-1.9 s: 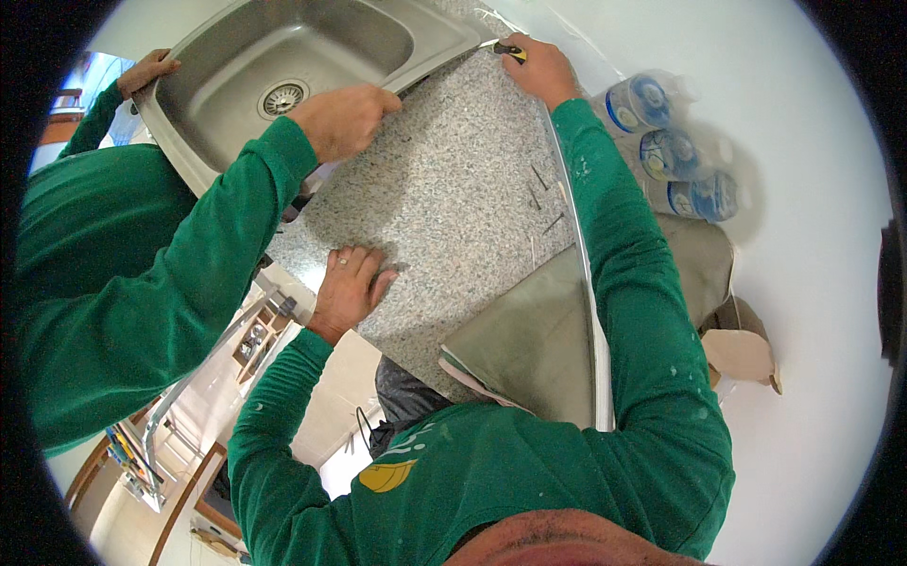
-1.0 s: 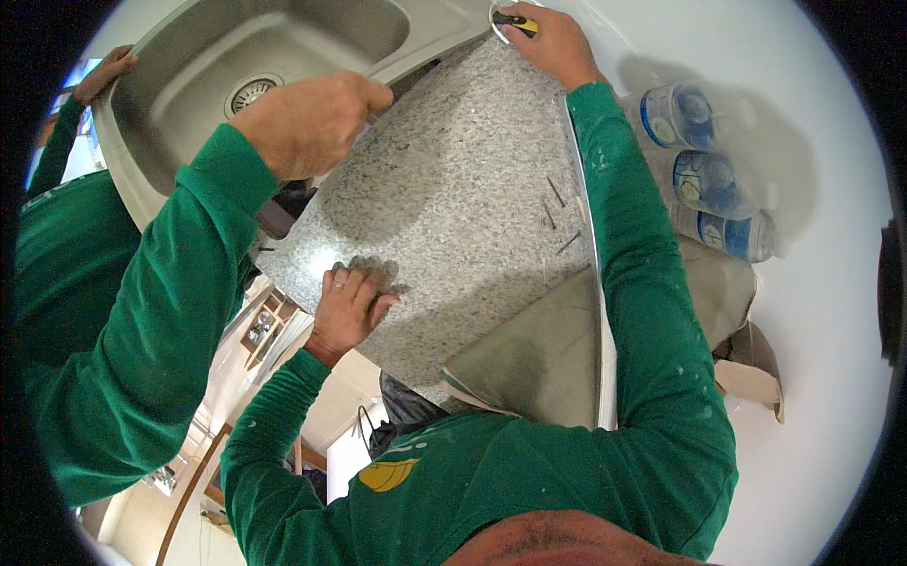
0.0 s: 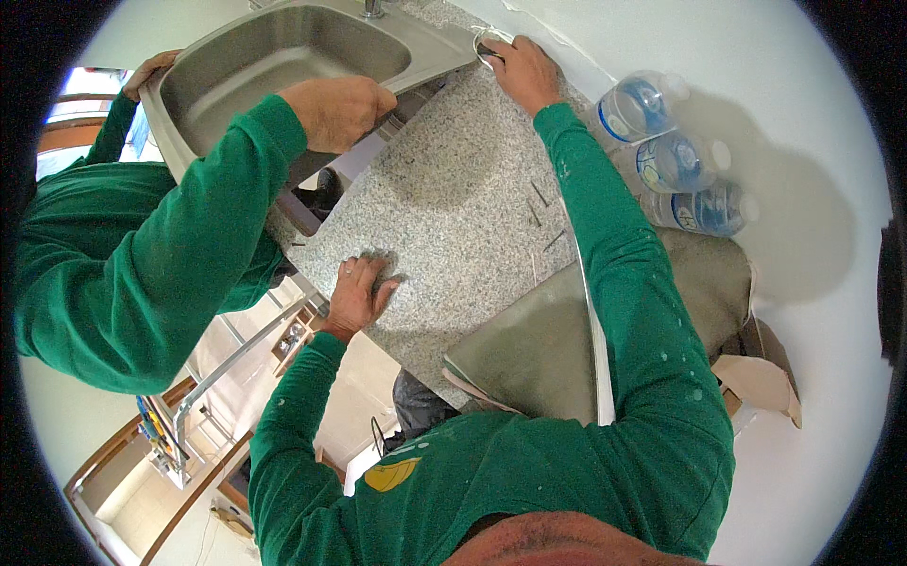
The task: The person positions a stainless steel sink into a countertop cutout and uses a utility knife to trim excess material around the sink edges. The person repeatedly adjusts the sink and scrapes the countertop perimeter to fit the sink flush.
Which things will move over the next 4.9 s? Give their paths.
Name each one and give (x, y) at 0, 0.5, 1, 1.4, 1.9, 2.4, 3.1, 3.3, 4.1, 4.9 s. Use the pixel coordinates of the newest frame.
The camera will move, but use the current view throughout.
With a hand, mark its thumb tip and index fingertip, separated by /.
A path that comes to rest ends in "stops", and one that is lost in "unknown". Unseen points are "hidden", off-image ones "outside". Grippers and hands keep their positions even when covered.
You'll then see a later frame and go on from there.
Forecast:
stainless steel sink with faucet: (283, 76) (283, 76) (283, 76) (283, 76) (283, 76) (283, 76) (283, 76) (283, 76) (283, 76) (304, 105)
putty knife with yellow and black handle: (485, 50) (494, 49) (493, 44) (489, 42) (488, 46) hidden hidden hidden hidden (505, 61)
left hand: (393, 283)/(383, 261) (399, 285)/(390, 259) (399, 284)/(390, 258) (398, 285)/(389, 261) (393, 279)/(383, 258) (418, 187)/(410, 161) (415, 145)/(394, 122) (407, 158)/(384, 135) (413, 140)/(395, 110) (457, 66)/(453, 50)
right hand: (497, 57)/(486, 42) (510, 66)/(523, 58) (510, 60)/(522, 51) (507, 58)/(519, 51) (501, 65)/(517, 56) (484, 113)/(499, 100) (499, 134)/(512, 117) (489, 134)/(505, 114) (490, 74)/(519, 42) (507, 93)/(527, 55)

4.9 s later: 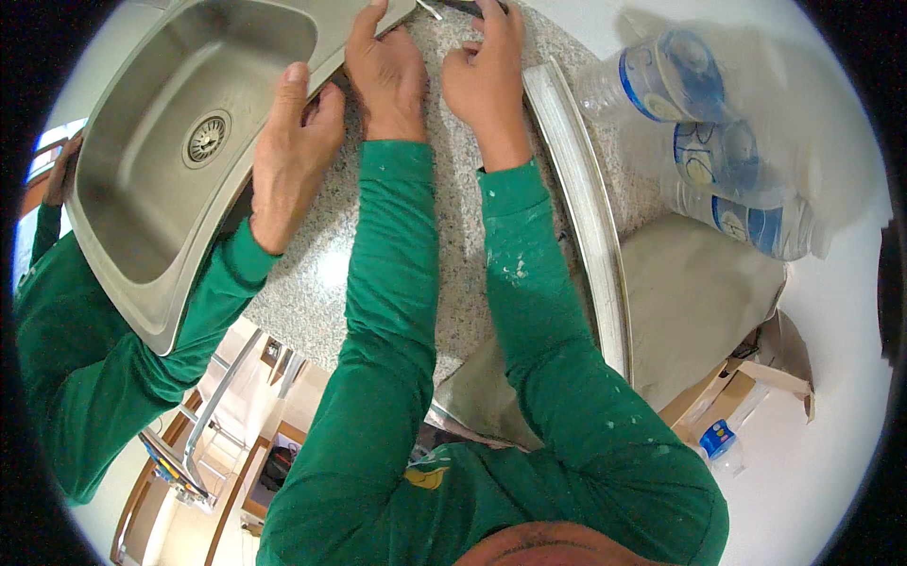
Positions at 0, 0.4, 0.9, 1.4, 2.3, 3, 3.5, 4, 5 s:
stainless steel sink with faucet: (203, 125) (205, 124) (201, 130) (200, 132) (199, 124) (189, 127) (191, 119) (191, 111) (198, 106)
putty knife with yellow and black handle: (456, 4) outside (387, 22) (384, 2) outside outside outside outside outside
left hand: (388, 22)/(380, 2) (379, 2)/outside (364, 11)/(376, 1) (329, 24)/outside (347, 32)/(368, 22) (364, 43)/(407, 51) (364, 45)/(407, 53) (359, 46)/(409, 49) (332, 66)/(382, 62)
right hand: (463, 47)/outside (463, 46)/outside (426, 47)/(447, 1) (375, 13)/outside (506, 2)/outside (483, 1)/outside (509, 6)/outside outside outside

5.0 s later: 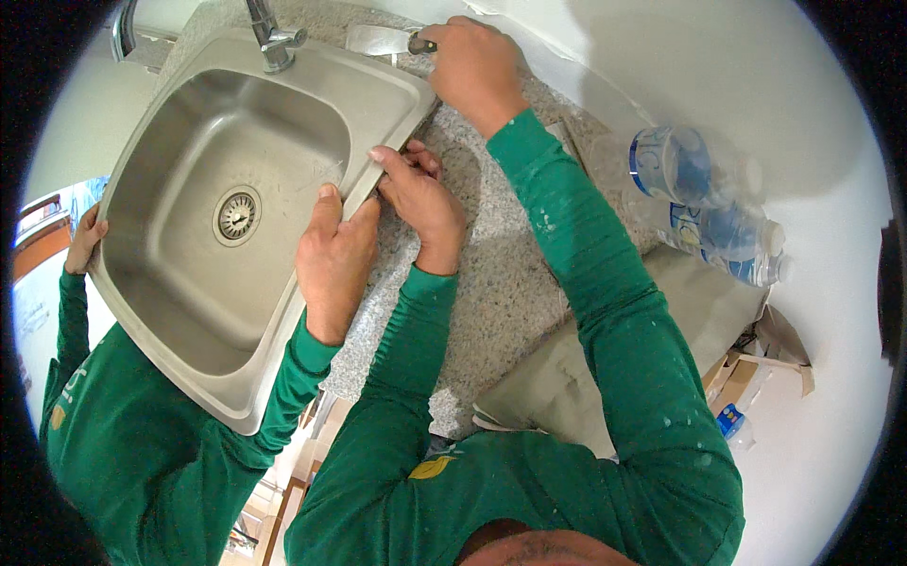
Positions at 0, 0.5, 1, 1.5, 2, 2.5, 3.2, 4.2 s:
stainless steel sink with faucet: (238, 202) (238, 205) (236, 204) (237, 202) (242, 198) (258, 181) (262, 197) (262, 197)
left hand: (364, 150)/(408, 139) (357, 144)/(413, 131) (373, 121)/(429, 130) (377, 128)/(423, 137) (361, 141)/(401, 138) (365, 157)/(400, 168) (449, 198)/(475, 192) (430, 65)/(408, 38)
right hand: (439, 55)/(422, 38) (436, 68)/(427, 49) (440, 64)/(428, 42) (442, 64)/(431, 47) (420, 65)/(429, 55) (421, 66)/(426, 55) (426, 70)/(432, 54) (420, 60)/(419, 41)

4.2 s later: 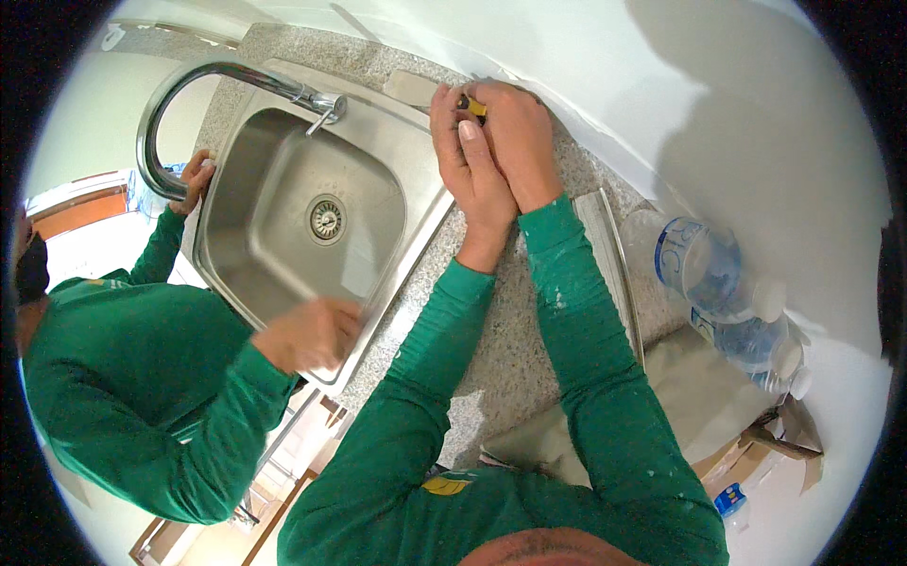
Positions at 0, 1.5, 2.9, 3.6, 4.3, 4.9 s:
putty knife with yellow and black handle: (451, 99) (402, 76) (392, 71) (375, 68) (351, 75) (362, 60)
left hand: (464, 120)/(453, 91) (405, 134)/(395, 115) (385, 356)/(364, 332) (388, 371)/(398, 349) (388, 373)/(400, 346) (407, 382)/(422, 355)
right hand: (467, 114)/(470, 95) (410, 91)/(414, 76) (390, 78)/(399, 59) (378, 72)/(391, 69) (356, 73)/(365, 68) (363, 65)/(374, 59)

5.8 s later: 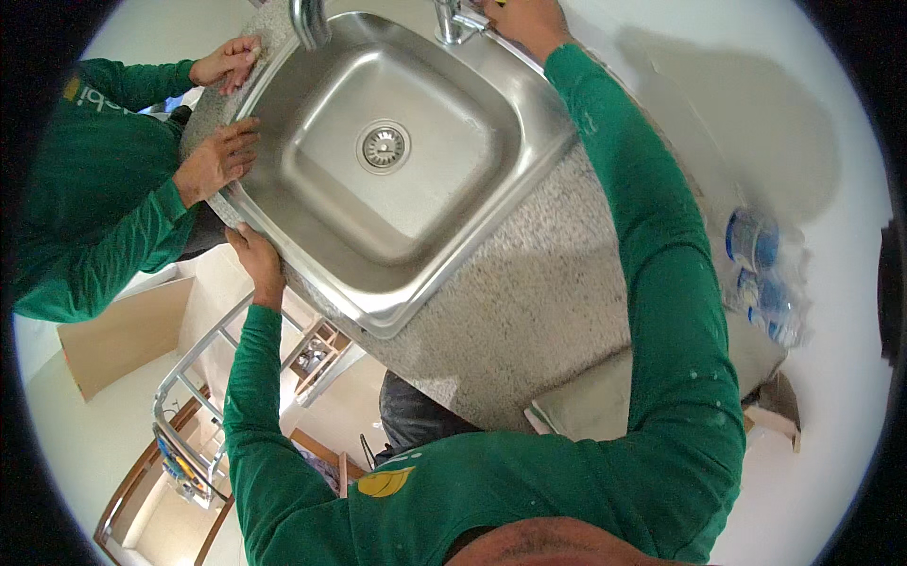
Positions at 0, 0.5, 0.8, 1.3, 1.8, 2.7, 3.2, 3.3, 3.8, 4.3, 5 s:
putty knife with yellow and black handle: (486, 3) outside outside (522, 21) (490, 2) hidden hidden hidden hidden outside (495, 172)
left hand: (239, 223)/(230, 223) (239, 239)/(233, 231) (244, 226)/(233, 226) (244, 218)/(232, 217) (242, 219)/(230, 218) (237, 224)/(230, 218) (237, 226)/(230, 221) (238, 222)/(231, 218) (241, 231)/(230, 225) (251, 215)/(239, 215) (408, 327)/(388, 268)
right hand: outside outside outside (535, 35)/(529, 16) (496, 14)/outside outside outside outside outside (508, 8)/(506, 3) (499, 182)/(523, 154)

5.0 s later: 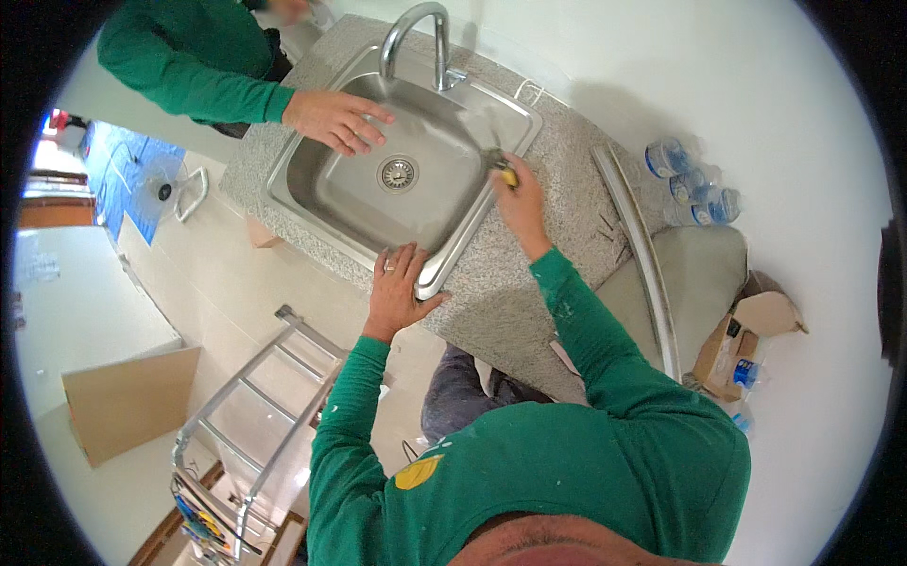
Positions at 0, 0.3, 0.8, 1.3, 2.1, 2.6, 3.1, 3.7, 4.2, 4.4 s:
putty knife with yellow and black handle: (496, 157) (402, 128) (328, 47) stops
left hand: (447, 296)/(424, 251) (446, 288)/(427, 250) (445, 290)/(426, 253) (418, 301)/(419, 255) (426, 308)/(420, 256) (365, 209)/(344, 182) (304, 127)/(289, 138) (310, 131)/(284, 146) stops
right hand: (494, 172)/(504, 153) (408, 154)/(424, 130) (390, 161)/(399, 140) (467, 257)/(464, 222) (481, 224)/(495, 193) (481, 209)/(478, 214) (481, 205)/(477, 208) (471, 212)/(467, 214) (465, 211)/(461, 215) (473, 215)/(470, 217)

